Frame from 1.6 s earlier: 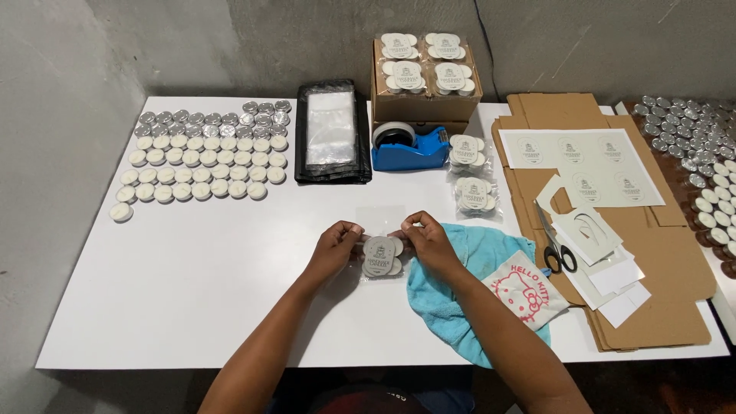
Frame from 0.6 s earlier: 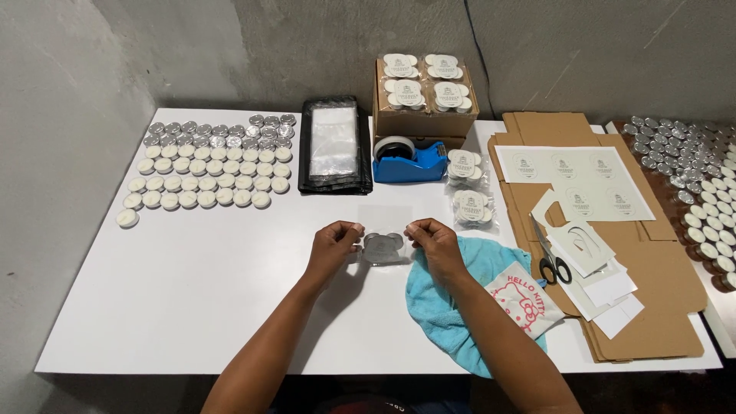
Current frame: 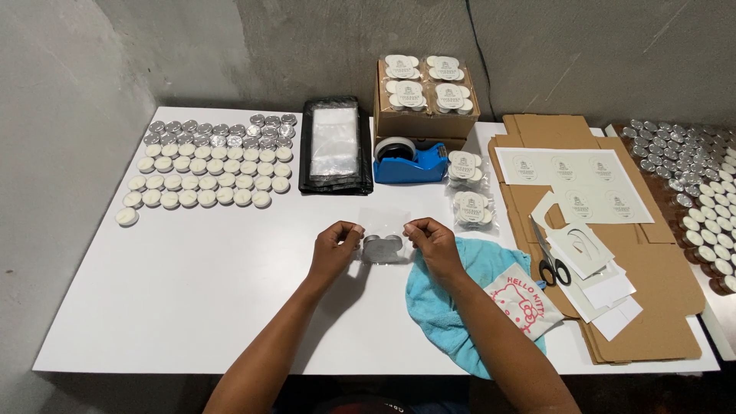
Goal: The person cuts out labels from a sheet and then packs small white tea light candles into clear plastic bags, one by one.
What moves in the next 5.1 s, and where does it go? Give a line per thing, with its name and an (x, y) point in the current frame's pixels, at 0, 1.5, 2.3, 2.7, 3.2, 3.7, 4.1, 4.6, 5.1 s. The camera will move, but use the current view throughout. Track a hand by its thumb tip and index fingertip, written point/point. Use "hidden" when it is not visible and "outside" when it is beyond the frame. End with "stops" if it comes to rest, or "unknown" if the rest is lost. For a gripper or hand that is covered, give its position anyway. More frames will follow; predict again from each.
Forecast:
left hand: (358, 229)/(361, 234) (357, 270)/(355, 278) (369, 258)/(368, 256) stops
right hand: (407, 227)/(405, 228) (407, 264)/(406, 270) (407, 264)/(406, 269) (400, 256)/(388, 251) (400, 258)/(388, 253) (400, 259)/(388, 255) (401, 260)/(389, 253) (404, 257)/(391, 252) (451, 159)/(448, 156)

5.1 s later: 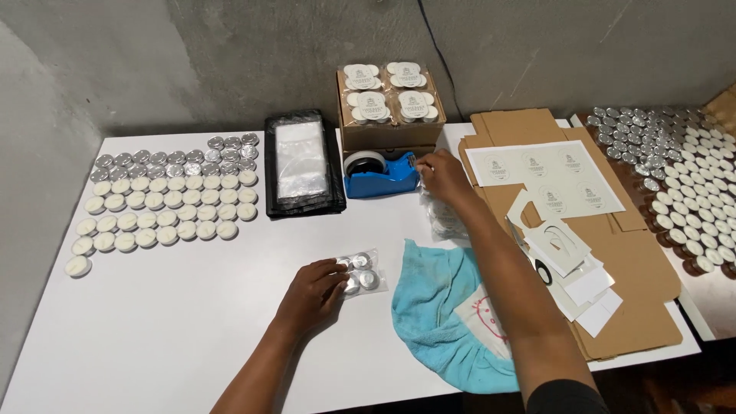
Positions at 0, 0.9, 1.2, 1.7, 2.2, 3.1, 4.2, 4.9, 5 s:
left hand: (346, 281)/(347, 277) (346, 281)/(348, 279) (347, 280)/(347, 276) (346, 282)/(348, 279) (347, 281)/(348, 278) (345, 279)/(346, 275) (345, 280)/(344, 275) (351, 299)/(350, 276) (351, 297)/(351, 275)
right hand: (422, 166)/(418, 162) (411, 161)/(407, 160) (422, 158)/(421, 159) (429, 163)/(428, 162) (427, 162)/(425, 158) (361, 263)/(363, 266) (359, 269)/(363, 259) (378, 292)/(363, 263) (378, 297)/(363, 264)

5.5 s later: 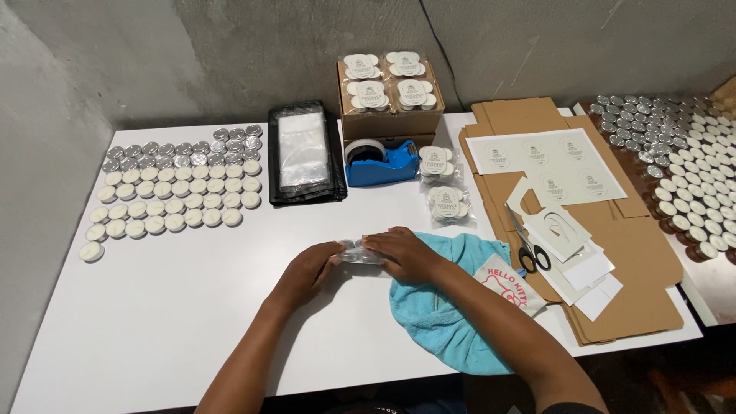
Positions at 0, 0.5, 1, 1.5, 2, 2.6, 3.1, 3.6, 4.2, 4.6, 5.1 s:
clear plastic bag of tea light candles with label: (360, 253) (353, 255) (353, 256) (355, 256) (357, 255) (418, 189) (449, 197) stops
left hand: (338, 258)/(343, 247) (337, 253)/(337, 239) (338, 251)/(331, 231) (338, 251)/(332, 230) (339, 251)/(331, 232) (331, 252)/(330, 237) (331, 252)/(331, 238) (331, 252)/(334, 242) (286, 260)/(284, 252) (262, 265)/(261, 259) (261, 270)/(260, 261)
right hand: (379, 261)/(363, 245) (369, 253)/(362, 249) (368, 249)/(367, 249) (366, 249)/(366, 250) (370, 246)/(369, 246) (433, 185)/(435, 192) (465, 193)/(465, 198) (468, 189)/(476, 188) (454, 245)/(454, 243) (453, 245)/(455, 240) (511, 218)/(505, 216)

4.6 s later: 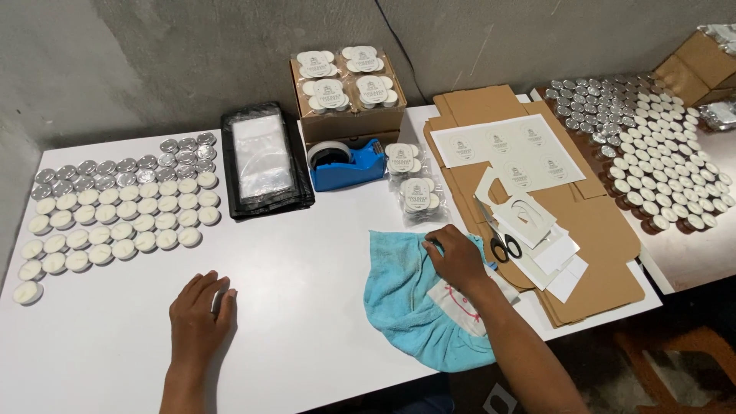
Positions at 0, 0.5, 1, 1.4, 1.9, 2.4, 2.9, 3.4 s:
printed label sheet: (509, 154) (509, 154) (509, 154) (505, 154) (516, 151) (514, 138) (512, 129) (499, 177)
right hand: (427, 244)/(427, 239) (480, 213)/(474, 211) (440, 169)/(462, 151) (441, 169)/(458, 157) (487, 136)/(482, 141) (513, 136)/(505, 141) (526, 158)/(517, 153) (474, 200)/(468, 187)

